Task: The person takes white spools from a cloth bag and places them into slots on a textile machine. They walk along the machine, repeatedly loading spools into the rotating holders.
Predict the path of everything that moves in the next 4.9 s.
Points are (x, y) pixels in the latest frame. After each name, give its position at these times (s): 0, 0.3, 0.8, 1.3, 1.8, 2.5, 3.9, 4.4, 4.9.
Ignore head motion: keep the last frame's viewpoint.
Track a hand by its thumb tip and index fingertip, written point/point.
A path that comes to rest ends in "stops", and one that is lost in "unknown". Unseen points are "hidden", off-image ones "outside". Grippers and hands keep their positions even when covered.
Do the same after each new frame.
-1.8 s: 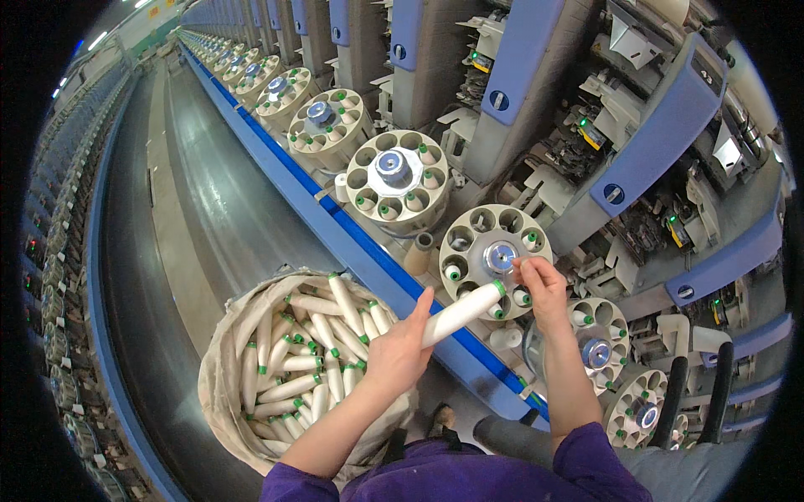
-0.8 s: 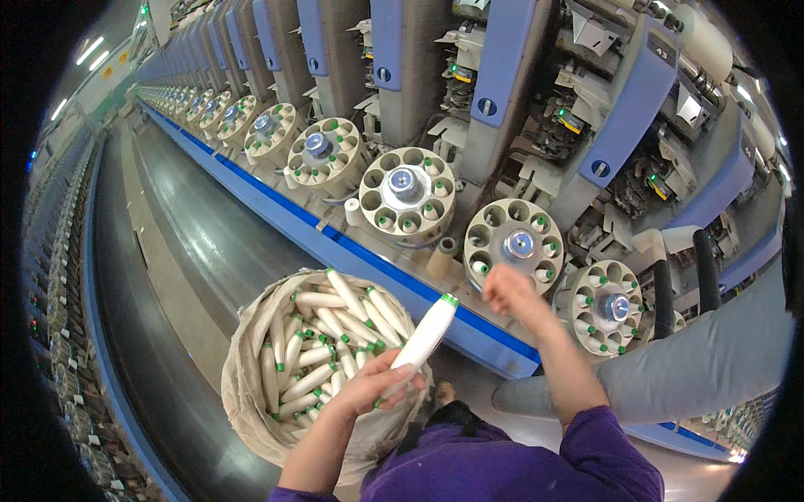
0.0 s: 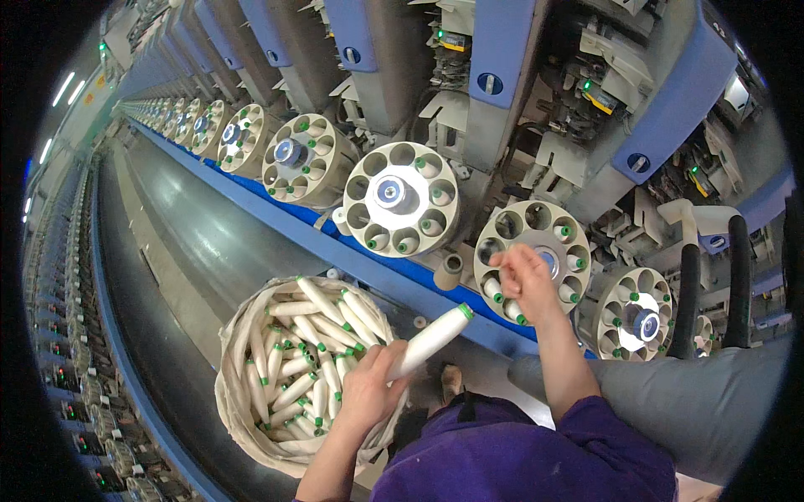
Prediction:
cloth bag of spools: (312, 374) (312, 374) (312, 374) (312, 374) (312, 374) (312, 374) (289, 381) (306, 385) (270, 348)
white spool with green tips: (430, 340) (428, 331) (355, 327) (290, 374) (288, 399) (488, 330) (267, 370) (241, 384) hidden
left hand: (406, 377)/(402, 346) (392, 367)/(398, 335) (360, 364)/(340, 340) (304, 413)/(274, 393) (315, 431)/(280, 412) (484, 346)/(485, 334) (294, 366)/(291, 355) (247, 398)/(241, 397) (326, 381)/(326, 373)
right hand: (514, 249)/(508, 264) (456, 310)/(451, 296) (404, 305)/(406, 311) (298, 305)/(304, 311) (287, 373)/(294, 373) (526, 340)/(518, 350) (353, 404)/(362, 398) (400, 373)/(402, 352) (353, 360)/(352, 344)

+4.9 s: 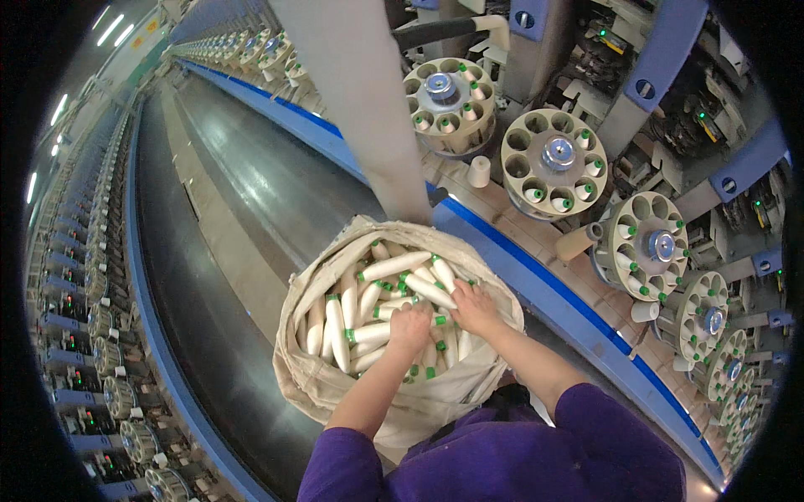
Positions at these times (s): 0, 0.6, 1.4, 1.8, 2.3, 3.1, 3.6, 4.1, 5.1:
bunch of white spools: hidden (433, 283) (515, 251) (440, 244) (398, 259) (246, 333) (278, 344) (307, 330) (294, 333)
white spool with green tips: (430, 291) (475, 272) (554, 234) (643, 230) (655, 219) (636, 214) (636, 214) (636, 214) (645, 225)
left hand: (423, 328)/(424, 319) (451, 285)/(456, 250) (524, 239)/(516, 213) (442, 218)/(429, 199) (377, 231)/(374, 226) (216, 317)/(225, 306) (239, 330)/(249, 322) (265, 315)/(273, 309) (244, 329)/(262, 316)
right hand: (455, 308)/(456, 290) (502, 326)/(486, 285) (614, 268)/(609, 242) (656, 261)/(635, 251) (680, 230)/(674, 240) (637, 259)/(638, 248) (627, 210)/(633, 209) (630, 244)/(633, 237) (643, 237)/(651, 233)

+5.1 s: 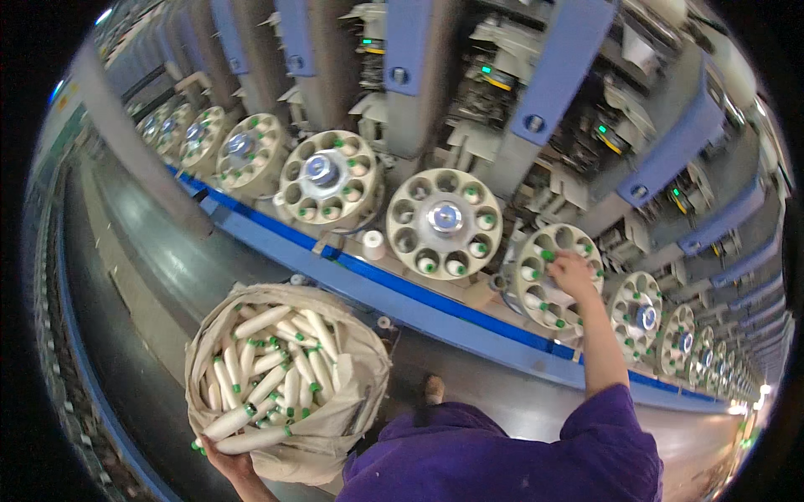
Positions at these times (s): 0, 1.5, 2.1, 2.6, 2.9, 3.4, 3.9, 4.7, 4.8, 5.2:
bunch of white spools: (241, 432) (255, 381) (284, 228) (342, 204) (381, 212) hidden hidden hidden hidden hidden
white spool with green tips: (550, 256) (293, 353) (294, 189) (354, 168) (389, 185) hidden hidden hidden hidden hidden
white spool with green tips: hidden hidden hidden hidden hidden hidden (411, 250) (415, 270) (414, 267) (353, 239)
left hand: (198, 437)/(209, 421) (219, 332)/(244, 329) (223, 202)/(245, 197) (274, 172)/(302, 164) (357, 181)/(364, 179) (420, 163)/(428, 199) (393, 259)/(391, 243) (421, 326)/(423, 314) (422, 322)/(423, 309) (326, 207)/(336, 214)
right hand: (551, 269)/(558, 262) (301, 361)/(302, 368) (495, 192)/(484, 197) (410, 265)/(405, 272) (481, 230)/(472, 238) (438, 190)/(431, 203) (478, 220)/(474, 217) (429, 255)/(435, 266) (432, 249)/(434, 260) (364, 263)/(368, 241)

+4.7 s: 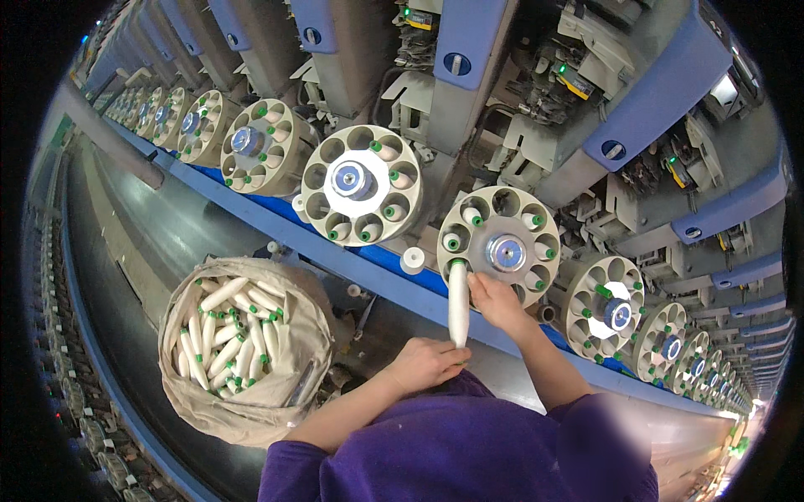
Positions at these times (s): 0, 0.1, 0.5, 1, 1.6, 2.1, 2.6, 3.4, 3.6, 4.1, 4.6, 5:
white spool with green tips: (459, 305) (459, 305) (394, 286) (365, 276) (411, 269) (455, 258) (456, 275) stops
left hand: (463, 368)/(465, 356) (465, 366)/(467, 354) (360, 252)/(371, 254) (296, 258)/(322, 256) (352, 235)/(371, 241) (463, 258)/(456, 238) (434, 299)/(432, 291) (429, 328)/(425, 323) (478, 299)/(476, 269) (526, 187)/(514, 212) (508, 174)/(510, 167) (497, 303)/(491, 294)
right hand: (472, 280)/(476, 289) (476, 276)/(476, 284) (408, 316)/(409, 281) (561, 241)/(547, 253) (514, 262)/(504, 281) (625, 268)/(609, 281) (519, 263)/(532, 237) (584, 241)/(589, 251) (599, 248)/(606, 257) (619, 222)/(619, 219) (536, 218)/(533, 209) (533, 237)/(532, 229)

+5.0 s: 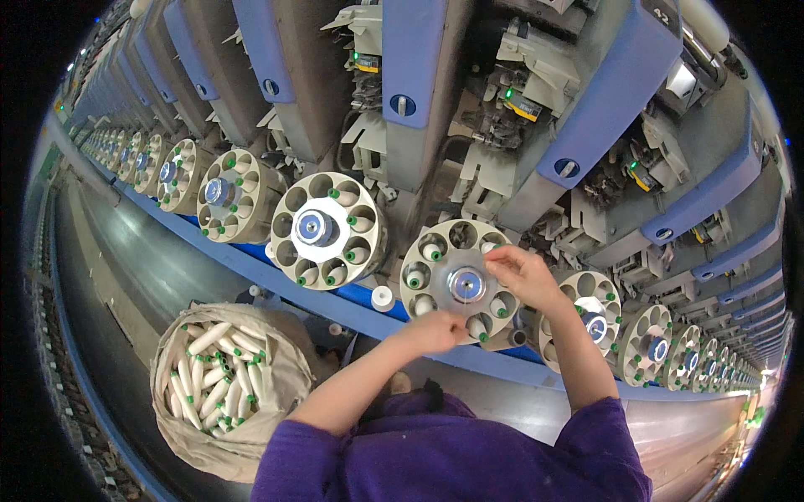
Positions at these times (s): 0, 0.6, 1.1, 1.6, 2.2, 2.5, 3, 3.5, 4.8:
white spool with green tips: hidden hidden hidden hidden hidden hidden hidden (374, 305) (312, 343)
left hand: (465, 333)/(459, 324) (464, 310)/(458, 299) (457, 313)/(455, 295) (409, 301)/(413, 290) (451, 305)/(451, 295) (422, 310)/(426, 330) (297, 342)/(280, 324) (269, 418)/(261, 405) (243, 395)/(236, 377)
right hand: (490, 266)/(490, 258) (472, 280)/(471, 266) (494, 256)/(488, 250) (469, 302)/(473, 291) (460, 280)/(473, 285) (475, 276)/(474, 281) (480, 319)/(482, 285) (398, 315)/(404, 308) (333, 331)/(320, 360)

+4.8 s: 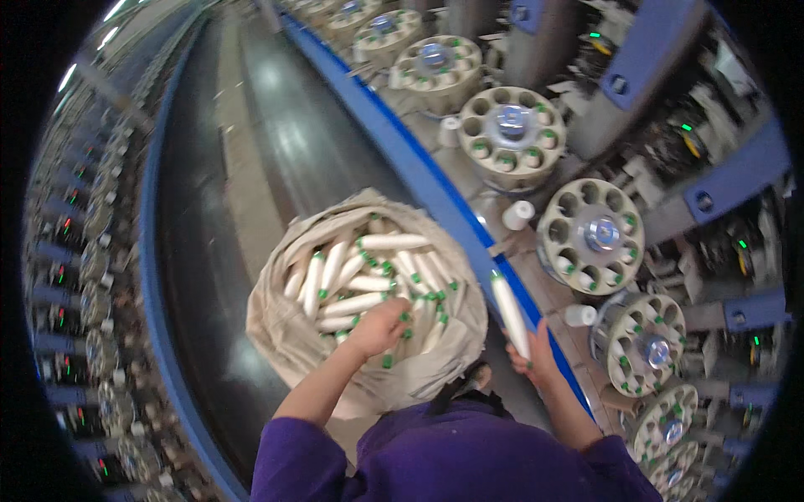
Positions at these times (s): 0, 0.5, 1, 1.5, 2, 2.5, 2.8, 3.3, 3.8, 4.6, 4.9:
white spool with green tips: (510, 314) (501, 277) (498, 280) (539, 256) (531, 220) (597, 201) (564, 232) (528, 263) (518, 255) (495, 235) (500, 233)
bunch of white spools: hidden hidden (456, 321) (532, 279) (516, 245) (516, 226) (512, 225) (474, 306) (469, 358) (500, 265) (514, 270)
left hand: (401, 327)/(404, 304) (382, 327)/(363, 315) (457, 282)/(466, 272) (523, 236)/(528, 237) (485, 193)/(502, 202) (483, 169)/(500, 182) (477, 171)/(495, 184) (456, 273)/(462, 281) (468, 344)/(471, 348) (456, 209)/(481, 220) (477, 211)/(499, 225)
right hand: (547, 319)/(506, 333) (528, 300)/(491, 312) (519, 308)/(502, 302) (555, 244)/(549, 244) (627, 254)/(617, 255) (619, 219)/(622, 215) (595, 217)/(593, 217) (516, 293)/(519, 291) (525, 303)/(539, 290) (668, 302)/(656, 301) (587, 270)/(585, 251)

